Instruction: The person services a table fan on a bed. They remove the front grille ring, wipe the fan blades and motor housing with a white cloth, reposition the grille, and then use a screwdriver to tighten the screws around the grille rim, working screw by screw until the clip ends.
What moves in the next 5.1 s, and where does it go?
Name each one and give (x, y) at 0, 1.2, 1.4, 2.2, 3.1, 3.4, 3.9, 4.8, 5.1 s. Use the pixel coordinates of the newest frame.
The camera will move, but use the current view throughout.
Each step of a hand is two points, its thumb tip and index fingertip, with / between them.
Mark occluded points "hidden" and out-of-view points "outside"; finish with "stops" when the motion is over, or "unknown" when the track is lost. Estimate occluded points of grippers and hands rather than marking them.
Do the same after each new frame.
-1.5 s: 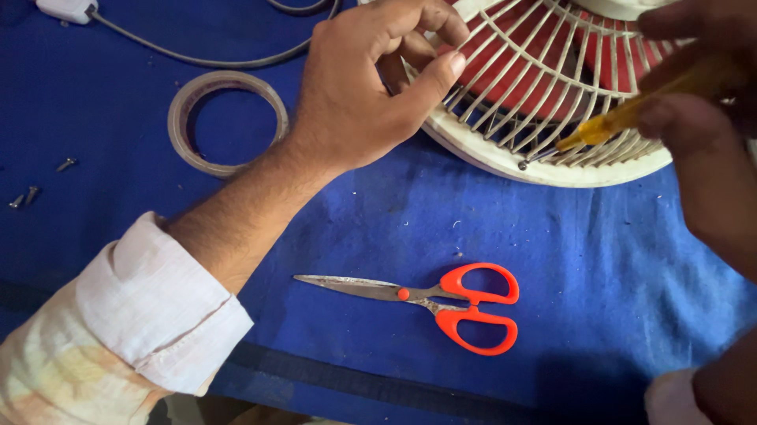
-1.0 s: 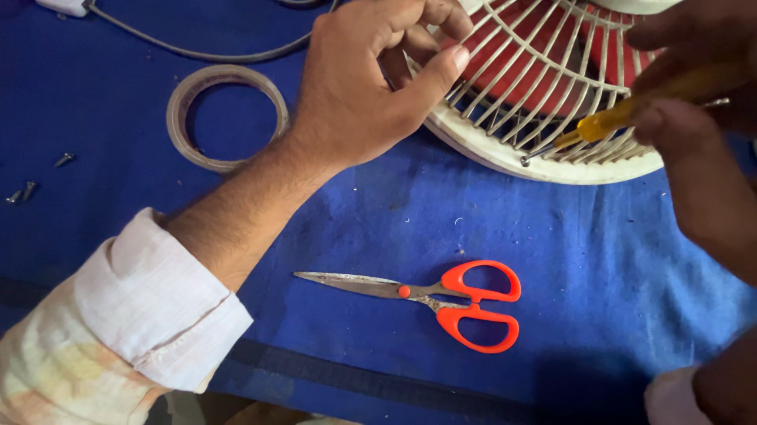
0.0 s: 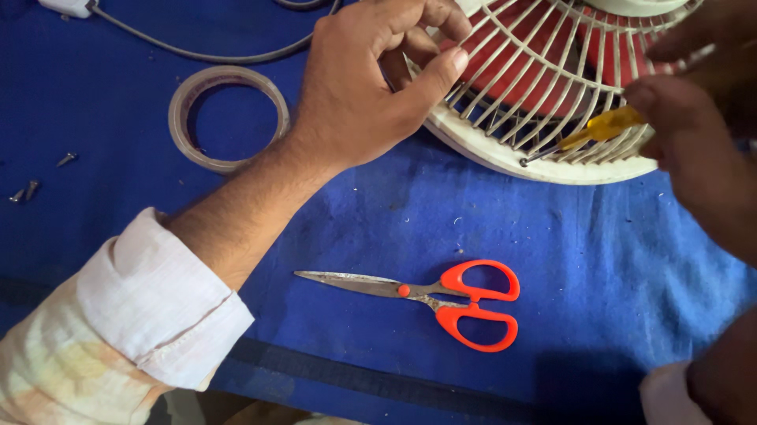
yellow-handled screwdriver: (617, 120) (615, 117) (598, 98) (592, 70) (640, 96) (630, 88) (624, 98) (620, 112) (624, 102)
right hand: (639, 95)/(616, 98) (636, 94)/(621, 85) (643, 110)/(650, 91) (589, 85)/outside (678, 66)/(663, 51) (654, 96)/(692, 28) (636, 97)/(672, 23) (650, 94)/(689, 72) (644, 61)/(670, 40)

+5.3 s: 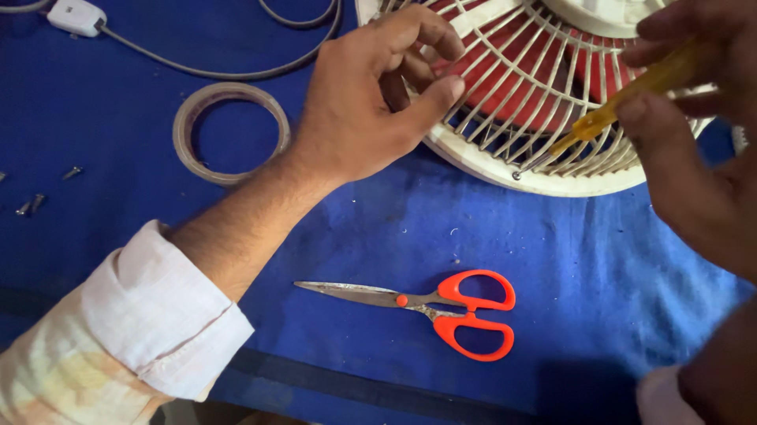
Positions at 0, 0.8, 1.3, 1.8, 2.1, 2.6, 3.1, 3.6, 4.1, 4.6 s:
yellow-handled screwdriver: (610, 113) (620, 129) (610, 128) (610, 128) (612, 129) (616, 137) (607, 123) (620, 145) (589, 131) (615, 142)
right hand: (646, 103)/(671, 61) (636, 102)/(656, 79) (646, 111)/(636, 95) (658, 119)/(662, 74) (646, 96)/(646, 66) (646, 115)/(624, 103) (637, 104)/(652, 76) (652, 118)/(661, 118) (614, 115)/(644, 63) (656, 116)/(675, 112)

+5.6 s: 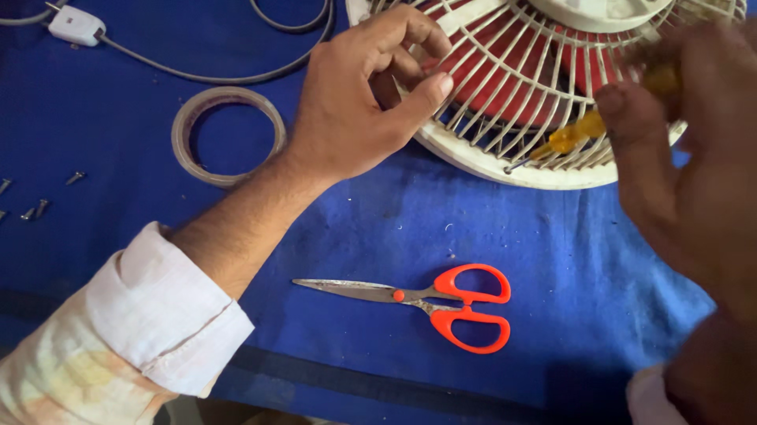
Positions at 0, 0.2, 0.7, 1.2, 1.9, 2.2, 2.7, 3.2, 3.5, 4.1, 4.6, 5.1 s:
yellow-handled screwdriver: (589, 126) (564, 122) (606, 138) (590, 114) (585, 125) (594, 123) (581, 122) (594, 132) (582, 130) (596, 140) (587, 128) (595, 131)
right hand: (623, 110)/(648, 76) (588, 98)/(605, 47) (636, 120)/(664, 103) (626, 89)/(622, 49) (620, 103)/(618, 57) (605, 88)/(634, 63) (604, 115)/(616, 72) (614, 92)/(641, 74) (627, 119)/(631, 70) (631, 121)/(655, 98) (621, 110)/(616, 71) (617, 100)/(611, 100)

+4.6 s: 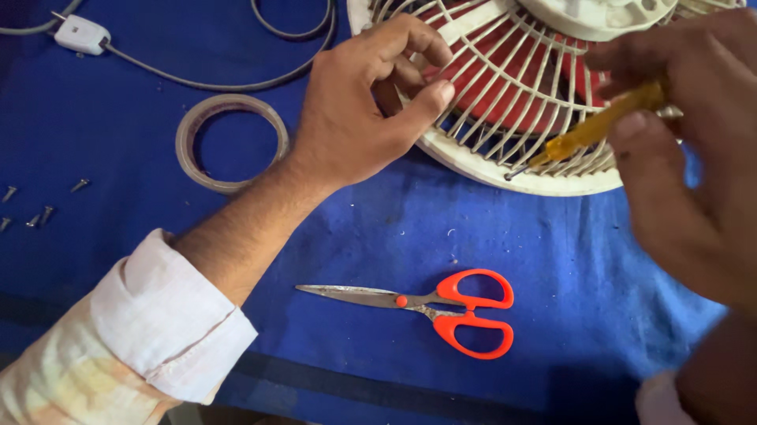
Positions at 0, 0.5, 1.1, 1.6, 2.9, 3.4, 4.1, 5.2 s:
yellow-handled screwdriver: (591, 130) (597, 134) (583, 137) (585, 141) (609, 147) (609, 159) (679, 110) (633, 162)
left hand: (443, 87)/(439, 61) (445, 85)/(438, 64) (446, 87)/(441, 61) (447, 86)/(443, 63) (443, 86)/(438, 62) (441, 86)/(437, 64) (504, 197)/(519, 170) (464, 156)/(461, 135)
right hand: (625, 112)/(619, 73) (619, 103)/(613, 103) (611, 110)/(630, 89) (611, 134)/(594, 105) (645, 130)/(669, 132) (618, 107)/(629, 127) (628, 130)/(652, 123) (649, 145)/(649, 120)

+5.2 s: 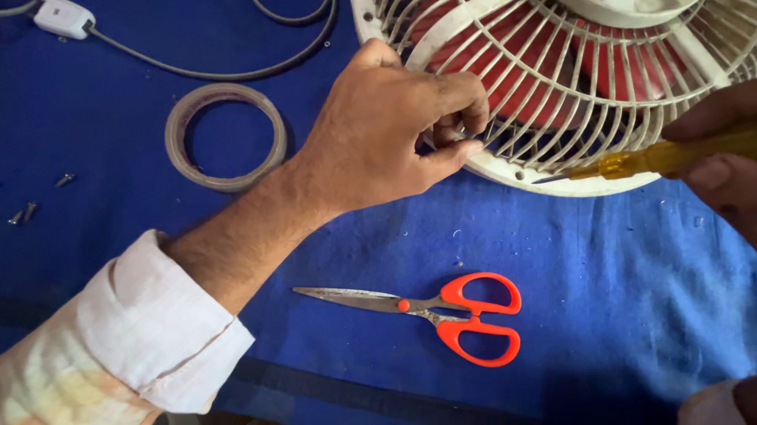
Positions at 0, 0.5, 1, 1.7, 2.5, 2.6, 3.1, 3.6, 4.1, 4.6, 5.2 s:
yellow-handled screwdriver: (653, 159) (639, 151) (635, 149) (619, 142) (614, 138) (620, 131) (622, 147) (620, 144) (605, 155) (729, 128) (747, 140)
left hand: (473, 150)/(471, 129) (474, 150)/(472, 129) (477, 149)/(475, 130) (478, 154)/(473, 131) (482, 150)/(474, 132) (483, 152)/(475, 131) (482, 152)/(469, 135) (480, 152)/(464, 140) (482, 154)/(466, 138) (504, 195)/(517, 177) (502, 176)/(511, 168)
right hand: (672, 141)/(673, 114) (643, 160)/(627, 122) (658, 146)/(661, 117) (628, 135)/(615, 137) (648, 134)/(675, 145) (655, 127)/(671, 122) (684, 161)/(681, 116) (660, 132)/(681, 101) (629, 131)/(659, 141) (675, 129)/(678, 113) (687, 148)/(687, 127)

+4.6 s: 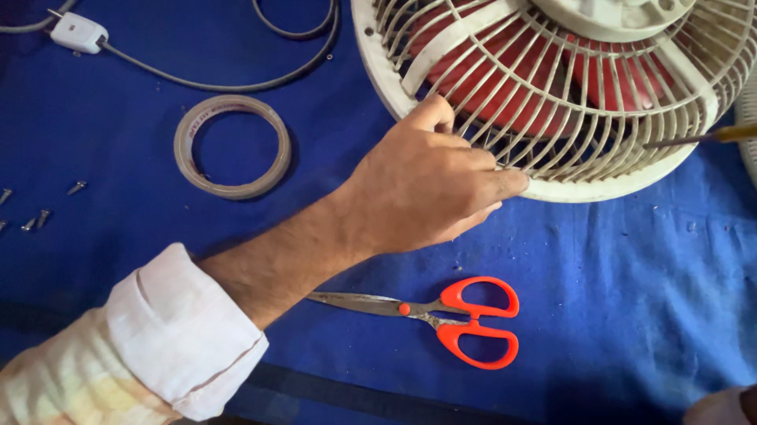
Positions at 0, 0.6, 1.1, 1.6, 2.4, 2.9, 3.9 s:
yellow-handled screwdriver: (717, 136) (735, 147) (692, 121) (627, 166) (623, 161) (602, 136) (605, 144)
left hand: (501, 201)/(514, 184) (499, 183)/(507, 175) (486, 189)/(506, 156) (466, 166)/(486, 136) (466, 168)/(490, 136) (464, 164)/(490, 133) (469, 170)/(489, 141)
right hand: (666, 136)/(669, 121) (678, 155)/(678, 135) (706, 120)/(695, 98) (652, 160)/(640, 138) (639, 154)/(631, 133) (616, 122)/(638, 83) (617, 137)/(634, 104)

